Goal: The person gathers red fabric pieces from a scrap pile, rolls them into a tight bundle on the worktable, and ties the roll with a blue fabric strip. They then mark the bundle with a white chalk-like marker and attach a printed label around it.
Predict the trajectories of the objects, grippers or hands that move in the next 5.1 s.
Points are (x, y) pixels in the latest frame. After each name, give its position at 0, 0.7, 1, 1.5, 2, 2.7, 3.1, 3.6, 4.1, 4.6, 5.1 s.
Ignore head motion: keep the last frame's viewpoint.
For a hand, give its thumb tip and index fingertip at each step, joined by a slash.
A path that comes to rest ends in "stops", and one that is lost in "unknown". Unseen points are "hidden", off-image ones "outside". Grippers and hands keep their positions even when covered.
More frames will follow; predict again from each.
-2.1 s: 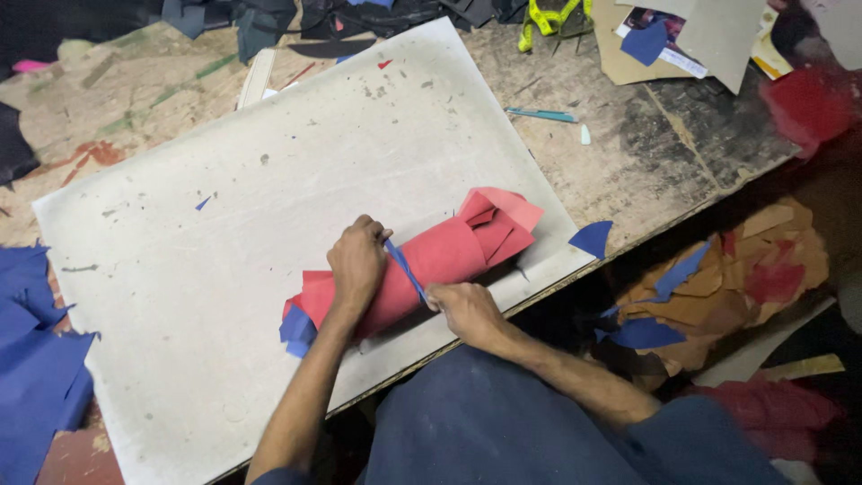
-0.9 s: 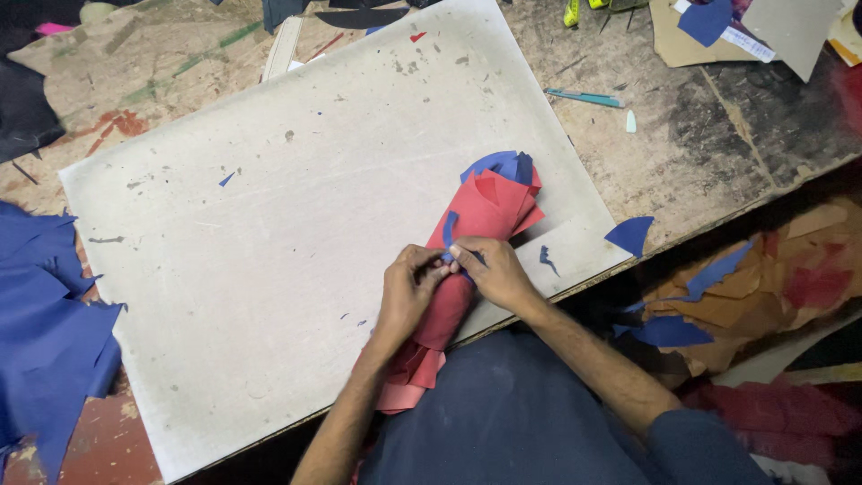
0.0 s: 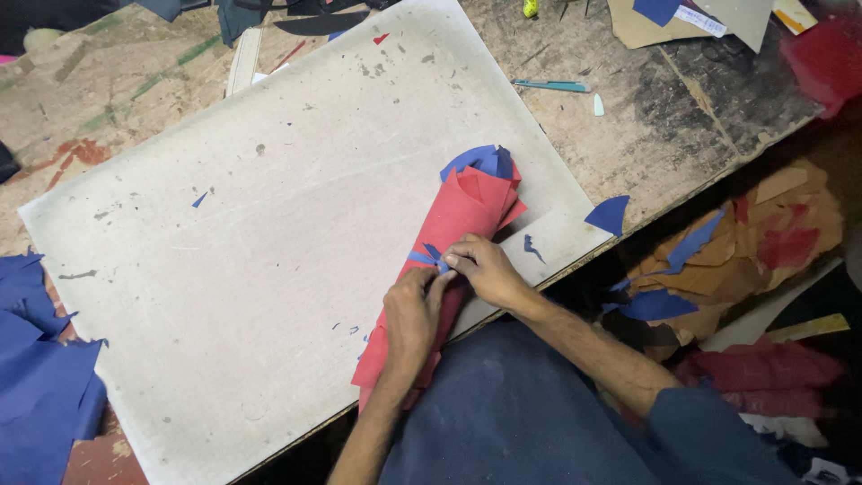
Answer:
red and blue fabric roll: (436, 272) (437, 272) (433, 274) (421, 170) (441, 186) (443, 182) (443, 184) (439, 186) stops
blue fabric strip: (439, 263) (432, 265) (429, 265) (416, 194) (435, 184) (440, 180) (446, 178) (436, 167) (443, 179) (437, 179) (437, 183)
white chalk: (598, 105) (598, 105) (598, 105) (598, 105) (589, 103) (433, 229) (439, 248) (429, 203) (469, 165) (467, 159) (480, 151)
small thin blue fabric scrap: (532, 248) (532, 248) (532, 248) (576, 271) hidden hidden hidden hidden hidden hidden hidden
left hand: (446, 279)/(437, 276) (432, 292)/(399, 257) (438, 292)/(408, 241) (426, 242)/(394, 158) (431, 255)/(382, 184) (382, 212)/(382, 194) (384, 209)/(385, 191) (385, 208)/(385, 190) (380, 208)/(382, 191) stops
right hand: (447, 261)/(446, 264) (482, 240)/(497, 214) (467, 317)/(471, 274) (574, 263)/(579, 251) (578, 116)/(592, 107) (430, 235)/(427, 224) (431, 244)/(432, 236) (423, 205)/(424, 197) (460, 173)/(461, 165) (458, 165)/(459, 158) (467, 153)/(470, 147)

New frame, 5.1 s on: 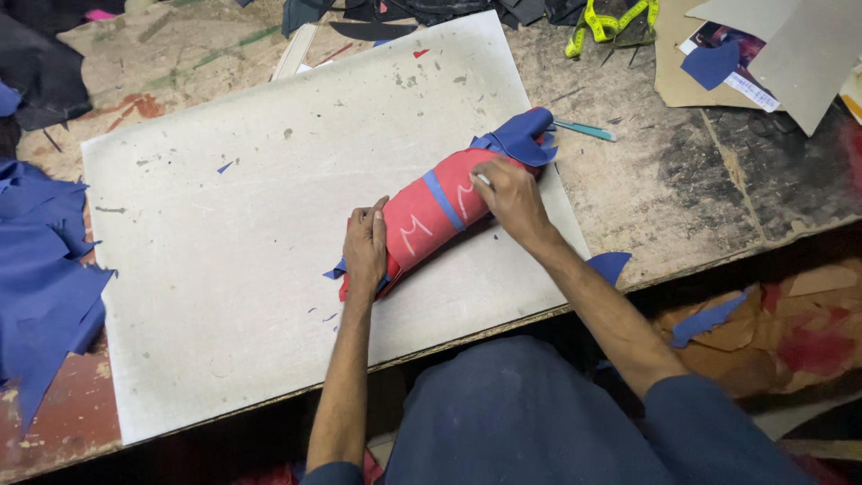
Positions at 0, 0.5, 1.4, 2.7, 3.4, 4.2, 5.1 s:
red and blue fabric roll: (442, 203) (442, 203) (457, 209) (467, 285) stops
blue fabric strip: (444, 201) (443, 200) (461, 206) (475, 270) (477, 271) (467, 275) (473, 271)
white chalk: (482, 179) (629, 214) (637, 212) stops
left hand: (377, 212)/(386, 197) (398, 231)/(379, 201) (413, 264)/(407, 198) (452, 256)/(470, 243) (462, 280)/(467, 268) (458, 273)/(463, 278) (437, 232)/(438, 235)
right hand: (476, 179)/(479, 173) (621, 228)/(627, 206) (494, 395)/(508, 378) (497, 260)/(500, 253) (485, 279)/(491, 276) (480, 282)/(484, 272) (489, 277)/(493, 269)

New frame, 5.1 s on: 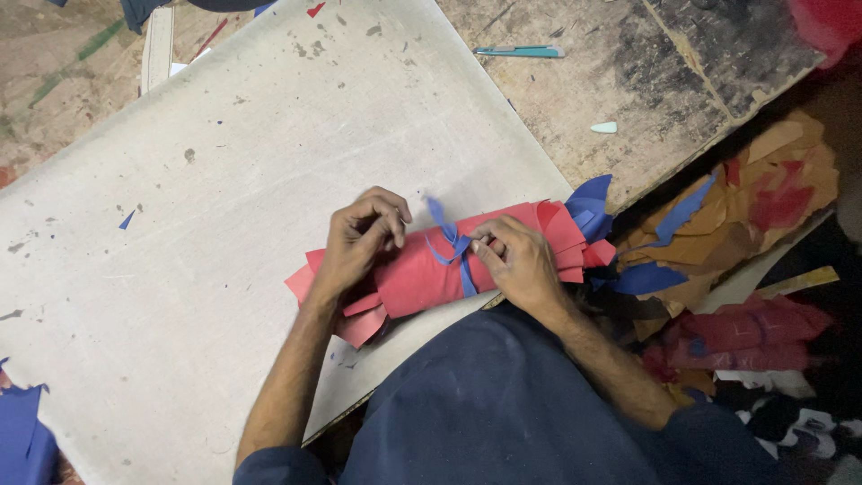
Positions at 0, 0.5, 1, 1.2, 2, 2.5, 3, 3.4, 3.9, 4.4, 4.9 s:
red and blue fabric roll: (451, 261) (449, 260) (450, 249) (450, 235) (444, 251) (443, 261) (441, 253) (445, 255) (424, 247) (421, 236) (431, 245)
blue fabric strip: (458, 247) (456, 242) (456, 239) (451, 270) (457, 249) (417, 172) stops
left hand: (405, 216)/(407, 219) (444, 297)/(438, 249) (432, 269)/(433, 231) (435, 271)/(424, 206) (465, 292)/(461, 242) (376, 160)/(298, 111) (459, 267)/(432, 211) (458, 279)/(427, 260) (449, 226)/(408, 292) (438, 202)/(411, 276) (445, 230)/(397, 306)
right hand: (474, 244)/(475, 234) (466, 258)/(481, 251) (462, 272)/(468, 266) (475, 338)/(474, 330) (512, 285)/(503, 259) (495, 306)/(482, 293) outside outside outside unknown

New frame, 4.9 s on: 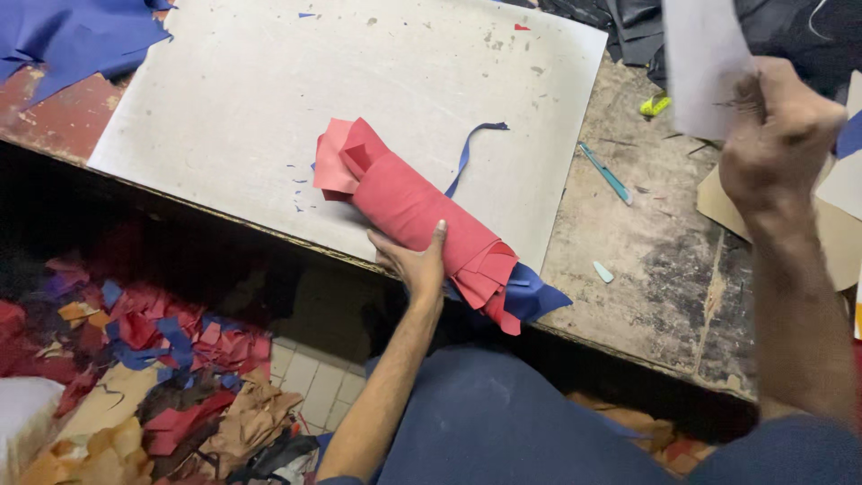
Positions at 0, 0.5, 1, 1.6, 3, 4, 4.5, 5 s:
red and blue fabric roll: (426, 224) (421, 227) (423, 228) (427, 229) (433, 241) (438, 242) (435, 241) (443, 240)
blue fabric strip: (463, 162) (463, 162) (463, 162) (463, 162) (436, 244) (440, 244) (435, 242) (446, 230)
printed paper label: (708, 65) (506, 97) (479, 164) (468, 185) (449, 243) (464, 233) (457, 233) (455, 227)
left hand: (444, 225)/(365, 232) (427, 246)/(366, 241) (431, 249)/(372, 243) (436, 248)/(394, 250) (422, 296)/(408, 278) (482, 229)/(463, 229) (464, 212)/(447, 231) (453, 211)/(446, 233)
right hand: (746, 88)/(743, 91) (577, 98)/(585, 82) (526, 203)/(538, 186) (519, 126)/(504, 120) (423, 276)/(430, 278) (440, 263)/(443, 261) (438, 248)/(444, 256) (453, 244)/(438, 261)

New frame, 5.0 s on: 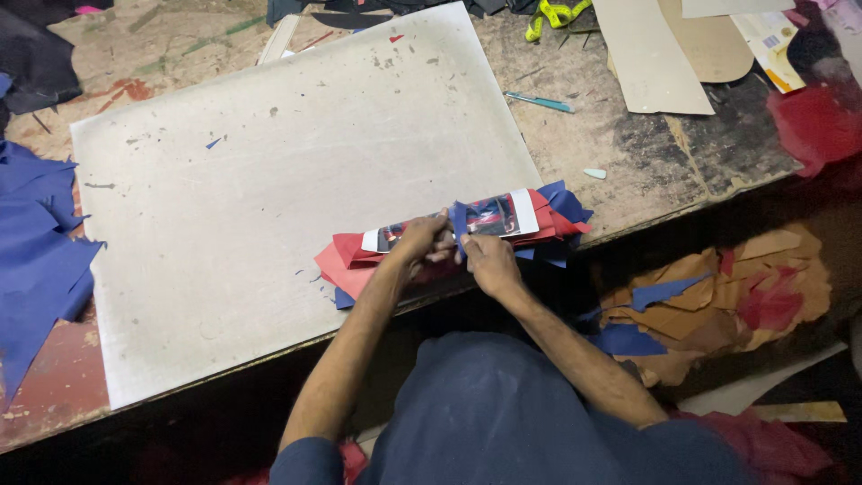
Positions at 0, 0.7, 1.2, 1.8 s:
red and blue fabric roll: (455, 238) (457, 235) (470, 225) (429, 251)
blue fabric strip: (458, 226) (458, 228) (481, 203) (429, 226)
printed paper label: (455, 222) (462, 216) (479, 183) (441, 250)
left hand: (446, 211)/(453, 231) (448, 194)/(441, 199) (447, 210)/(443, 210) (408, 212)/(411, 222)
right hand: (466, 235)/(463, 258) (474, 249)/(469, 245) (507, 196)/(504, 212) (423, 226)/(417, 230)

